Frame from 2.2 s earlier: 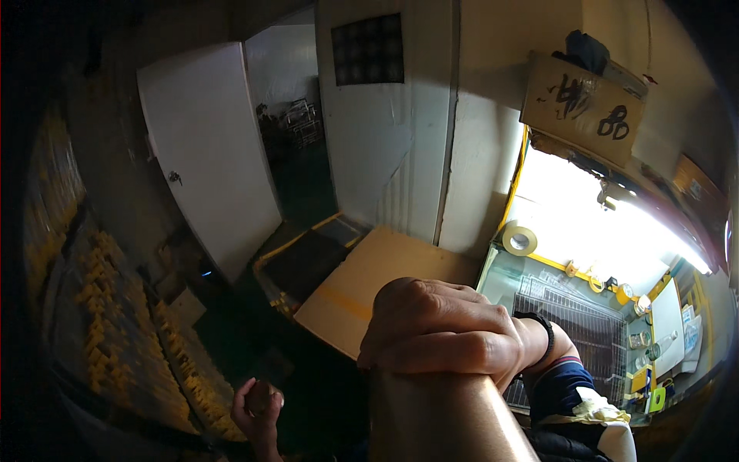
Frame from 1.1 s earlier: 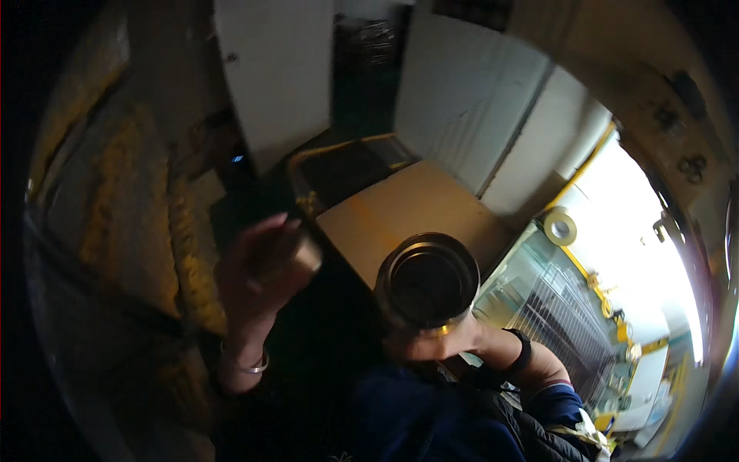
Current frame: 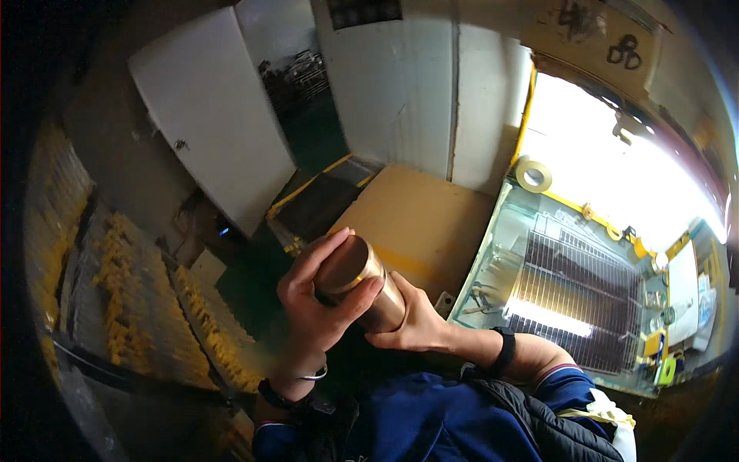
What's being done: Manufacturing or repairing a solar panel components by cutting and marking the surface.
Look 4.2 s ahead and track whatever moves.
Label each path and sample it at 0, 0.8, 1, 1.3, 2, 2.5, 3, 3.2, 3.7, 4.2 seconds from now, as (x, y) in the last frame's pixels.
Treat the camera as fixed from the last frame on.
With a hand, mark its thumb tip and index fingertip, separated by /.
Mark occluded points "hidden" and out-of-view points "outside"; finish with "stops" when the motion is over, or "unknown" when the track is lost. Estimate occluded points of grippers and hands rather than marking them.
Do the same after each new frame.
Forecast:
copper metal thermos bottle: (376, 303) (668, 157) (701, 99) (678, 73) (659, 76) (665, 75) stops
copper thermos lid: (348, 267) hidden hidden hidden (667, 36) hidden hidden hidden hidden hidden
left hand: (375, 281)/(347, 234) (365, 245)/(387, 242) (378, 246)/(396, 245) (389, 257)/(402, 254) (409, 267)/(422, 266) (448, 272)/(459, 272) (456, 316)/(457, 313) (415, 347)/(416, 350) (458, 377)/(455, 376) (463, 377)/(452, 371)
right hand: (373, 335)/(377, 290) (665, 172)/(657, 153) (695, 96)/(692, 89) (670, 64)/(676, 64) (651, 68)/(662, 74) (683, 130)/(698, 111) (626, 413)/(636, 408) (603, 447)/(607, 448) (622, 411)/(626, 406) (621, 387)/(623, 383)

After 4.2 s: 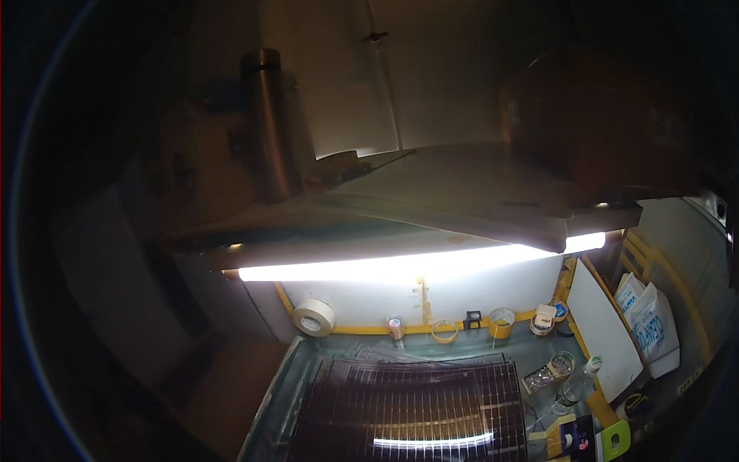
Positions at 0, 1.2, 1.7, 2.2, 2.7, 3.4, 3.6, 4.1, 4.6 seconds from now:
lime green hole punch: (614, 440) (614, 440) (614, 440) (616, 427) outside outside outside outside outside
dark grid-patterned film sheets: (410, 422) (410, 422) (410, 422) (410, 422) (404, 433) (373, 423) (371, 430) (378, 439) (382, 441)

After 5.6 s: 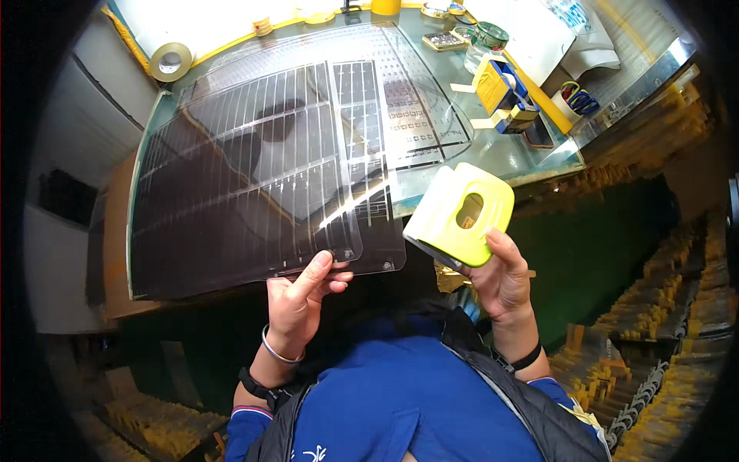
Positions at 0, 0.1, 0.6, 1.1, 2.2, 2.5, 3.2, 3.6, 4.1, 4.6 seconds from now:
lime green hole punch: (462, 216) (450, 216) (442, 218) (435, 220) (439, 167) (433, 165) (424, 165) (435, 130) (451, 52) (449, 57)
dark grid-patterned film sheets: (263, 176) (261, 177) (262, 179) (258, 182) (266, 210) (261, 207) (263, 206) (265, 215) (267, 203) (264, 203)
left hand: (322, 256)/(330, 253) (323, 259)/(332, 254) (326, 262)/(334, 257) (325, 264)/(332, 259) (332, 315)/(337, 307) (327, 319)/(332, 310) (326, 320)/(333, 313) (324, 340)/(327, 335) (315, 361)/(315, 358) (313, 363)/(312, 360)
right hand: (493, 234)/(469, 212) (484, 231)/(456, 212) (476, 226)/(438, 210) (471, 228)/(433, 210) (477, 165)/(442, 154) (471, 165)/(437, 152) (460, 173)/(429, 155) (472, 135)/(441, 123) (495, 56)/(455, 55) (488, 61)/(456, 58)

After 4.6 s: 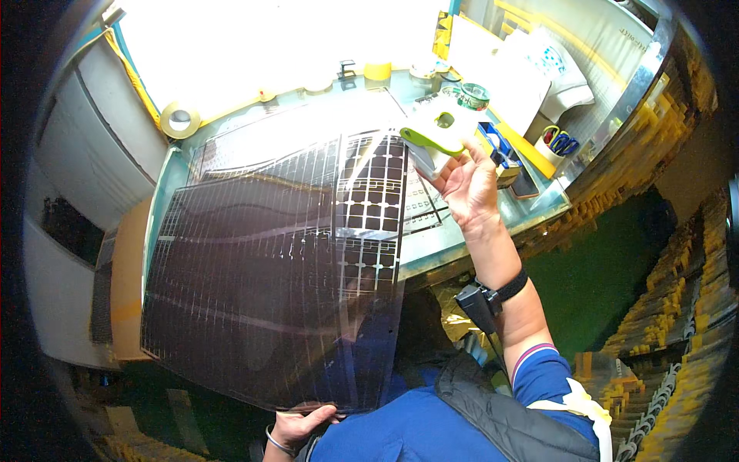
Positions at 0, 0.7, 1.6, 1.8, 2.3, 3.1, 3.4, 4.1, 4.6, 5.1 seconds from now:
lime green hole punch: (439, 132) (420, 206) (452, 199) (452, 244) (403, 333) (426, 264) (423, 268) (428, 249) (422, 234) (428, 235)
dark grid-patterned film sheets: (277, 266) (270, 272) (259, 266) (253, 264) (257, 252) (267, 255) (268, 255) (274, 266) stops
left hand: (332, 410)/(331, 407) (329, 400)/(330, 398) (333, 385)/(323, 367) (317, 359)/(336, 348) (340, 324)/(348, 322) (339, 313)/(340, 307) (341, 317)/(342, 308) (346, 341)/(343, 329) (351, 360)/(347, 347) (351, 367)/(347, 356)
right hand: (472, 133)/(445, 130) (453, 211)/(424, 196) (480, 206)/(460, 194) (489, 240)/(458, 232) (438, 327)/(393, 311) (458, 263)/(429, 256) (454, 266)/(419, 257) (456, 248)/(429, 241) (454, 231)/(425, 220) (462, 239)/(433, 223)

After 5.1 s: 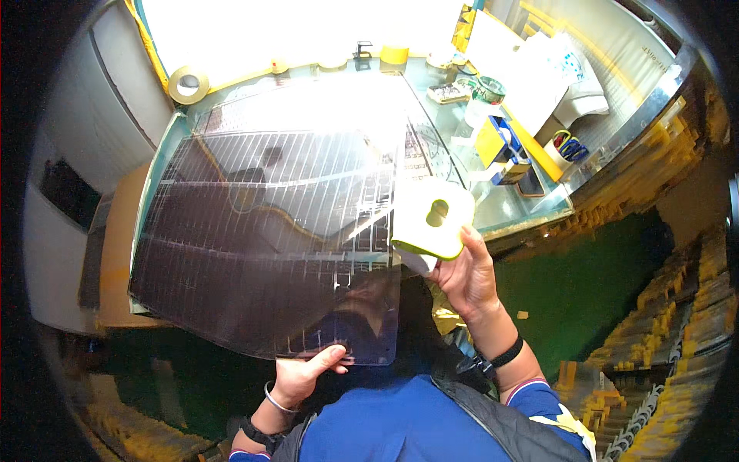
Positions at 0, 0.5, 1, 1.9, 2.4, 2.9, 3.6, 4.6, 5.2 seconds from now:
lime green hole punch: (432, 221) (434, 218) (425, 218) (426, 222) (451, 122) (458, 105) (433, 187) (463, 195) (385, 329)
dark grid-patterned film sheets: (271, 243) (272, 247) (270, 252) (271, 254) (273, 243) (275, 236) (263, 249) (254, 248) (247, 226)
left hand: (339, 350)/(335, 338) (337, 350)/(335, 337) (337, 353)/(338, 345) (333, 360)/(334, 352) (323, 380)/(324, 376) (322, 383)/(322, 378) (314, 382)/(314, 380) (307, 362)/(307, 358) (219, 291)/(244, 298)
right hand: (467, 227)/(437, 209) (468, 223)/(438, 207) (458, 222)/(429, 206) (460, 225)/(436, 208) (489, 128)/(459, 120) (497, 109)/(459, 105) (468, 196)/(444, 177) (494, 212)/(465, 189) (430, 350)/(369, 284)

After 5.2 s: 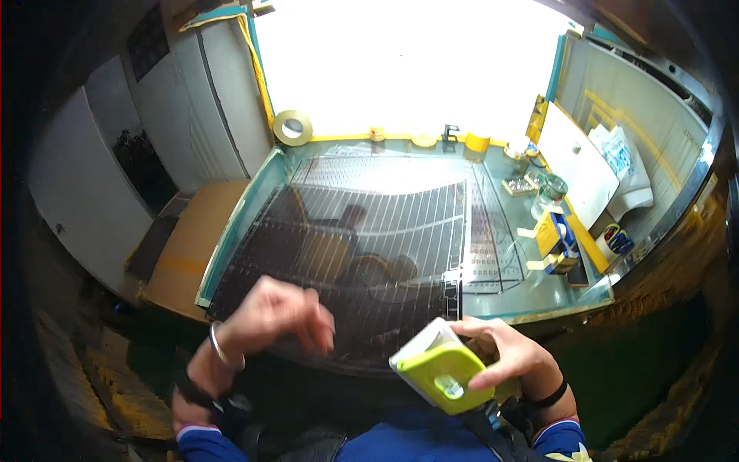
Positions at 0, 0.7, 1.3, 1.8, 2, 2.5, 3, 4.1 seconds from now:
lime green hole punch: (442, 370) (481, 406) (511, 360) (492, 352) (457, 362) (445, 375) (474, 322) (464, 325)
dark grid-patterned film sheets: (352, 271) (397, 289) (364, 269) (313, 237) (325, 266) (332, 273) (350, 282) (360, 282)
left hand: (317, 313)/(331, 325) (369, 212)/(359, 201) (313, 184)/(300, 180) (238, 272)/(236, 277) (264, 319)/(264, 324) (385, 351)/(388, 352) (389, 345)/(396, 347) (392, 344)/(399, 345)
right hand: (473, 389)/(436, 336) (528, 442)/(483, 373) (544, 384)/(512, 321) (524, 351)/(490, 324) (489, 360)/(453, 342) (480, 370)/(443, 352) (499, 328)/(478, 317) (489, 330)/(469, 317)

